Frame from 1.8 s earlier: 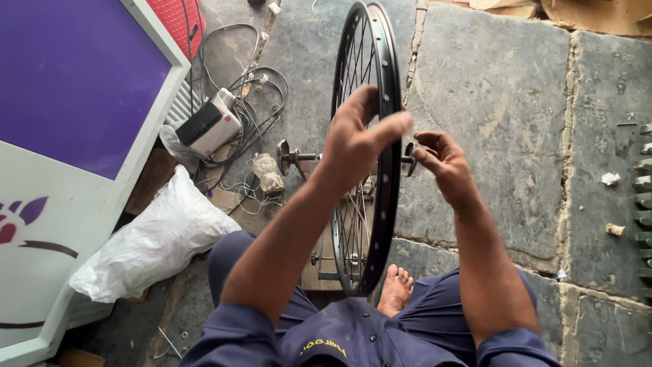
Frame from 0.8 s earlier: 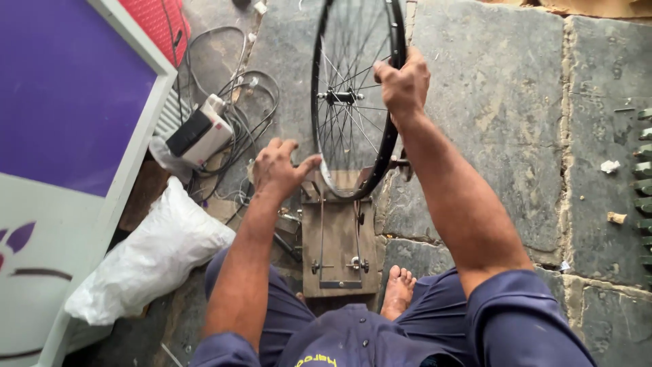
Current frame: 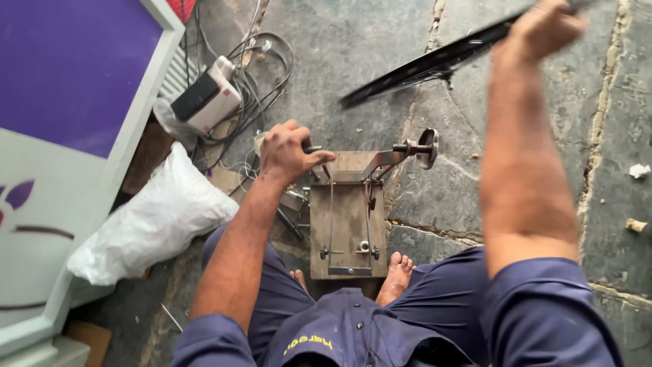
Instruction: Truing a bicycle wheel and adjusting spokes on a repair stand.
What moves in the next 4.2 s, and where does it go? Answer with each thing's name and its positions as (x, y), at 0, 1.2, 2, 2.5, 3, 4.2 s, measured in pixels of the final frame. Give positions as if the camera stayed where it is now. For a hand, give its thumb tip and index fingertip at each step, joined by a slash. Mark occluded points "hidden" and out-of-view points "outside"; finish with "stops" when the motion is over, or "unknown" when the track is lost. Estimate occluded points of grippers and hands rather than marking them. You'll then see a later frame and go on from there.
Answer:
black spoked bicycle wheel: (448, 63) (593, 144) stops
black spoked bicycle wheel: hidden outside outside hidden hidden (421, 158)
left hand: (337, 160)/(304, 150) (350, 168)/(331, 150) (364, 250)/(379, 238) (365, 244)/(380, 232) (361, 243)/(366, 210) (364, 164)/(357, 145)
right hand: outside/(577, 12) outside outside unknown

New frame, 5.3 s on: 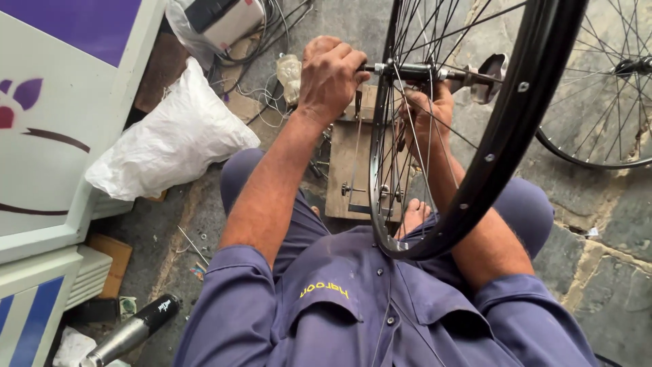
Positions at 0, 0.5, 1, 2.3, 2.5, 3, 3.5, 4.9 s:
black spoked bicycle wheel: (448, 76) (452, 127) (425, 108) (409, 82) (408, 86) (410, 84) (410, 72) (423, 73)
round metal clamp knob of truing stand: (490, 79) hidden hidden (474, 86) (470, 91) (464, 87) (472, 80) hidden
right hand: (408, 91)/(415, 78) (418, 100)/(433, 78) (405, 97)/(414, 84) (456, 88)/(466, 65) (473, 102)/(478, 62) (483, 76)/(478, 68) (482, 65)/(465, 67) (450, 60)/(471, 41)

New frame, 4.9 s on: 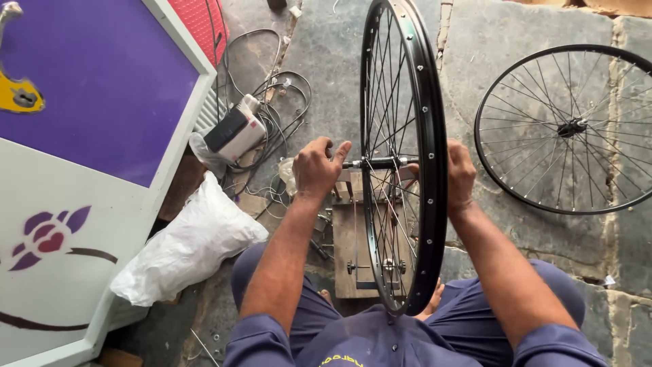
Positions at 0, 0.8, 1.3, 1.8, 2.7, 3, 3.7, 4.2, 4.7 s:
left hand: (349, 142)/(331, 148) (349, 145)/(329, 152) (347, 145)/(329, 152) (345, 146)/(327, 154) (337, 147)/(326, 152) (336, 144)/(326, 148) (340, 141)/(328, 148) (359, 167)/(350, 145) (357, 168)/(348, 144)
right hand: (415, 150)/(430, 135) (411, 146)/(424, 146) (407, 168)/(416, 156) (410, 147)/(424, 147) (410, 147)/(417, 153) (414, 152)/(421, 151) (418, 146)/(421, 148) (402, 171)/(406, 154) (411, 167)/(410, 151)

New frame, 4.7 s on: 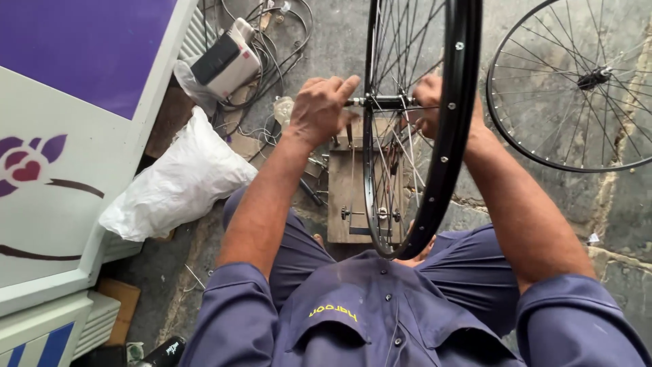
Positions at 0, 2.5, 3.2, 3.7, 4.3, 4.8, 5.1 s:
black spoked bicycle wheel: (416, 104) (462, 118) stops
red and black handled wrench: hidden hidden (442, 274) (471, 253) (525, 270) (609, 295) (447, 257)
long flat steel spanner: hidden hidden hidden (453, 210) (542, 233) outside outside
left hand: (361, 106)/(351, 77) (251, 269)/(232, 268) (264, 259)/(261, 253) (255, 254)/(251, 251) (229, 196)/(224, 197) outside outside/(526, 339)

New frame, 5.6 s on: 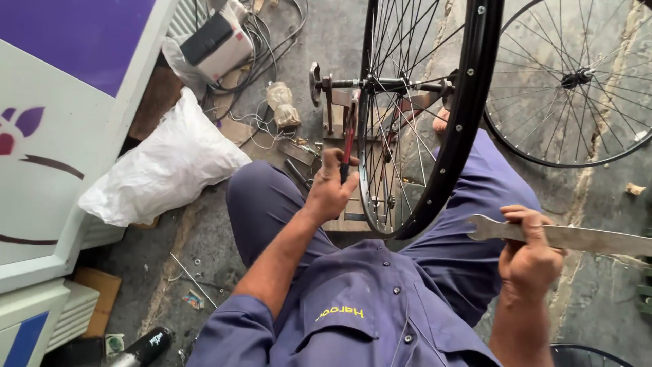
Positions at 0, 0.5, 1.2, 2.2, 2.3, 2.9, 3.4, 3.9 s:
red and black handled wrench: (349, 138) (358, 154) (359, 147) (346, 156) (346, 154) (346, 153) (348, 153) (346, 147)
long flat steel spanner: (570, 238) (555, 233) (544, 233) (414, 167) (412, 161) (421, 162) (449, 124) (453, 86)
left hand: (356, 173)/(345, 157) (365, 178)/(358, 151) (379, 162)/(367, 143) (368, 166)/(358, 120) (368, 166)/(358, 119) (366, 167)/(358, 118) (368, 170)/(359, 120) (366, 163)/(358, 116)
right hand: (536, 213)/(519, 218) (505, 215)/(485, 217) (475, 210)/(467, 204) (408, 144)/(409, 132) (404, 144)/(408, 132) (411, 132)/(413, 123) (428, 103)/(425, 97) (423, 86)/(422, 82)

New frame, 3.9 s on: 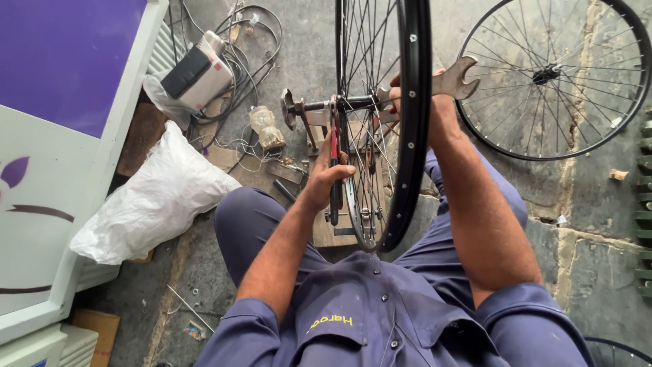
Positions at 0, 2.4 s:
left hand: (350, 171)/(338, 126) (335, 148)/(329, 138)
right hand: (393, 92)/(393, 88) (588, 162)/(565, 156)

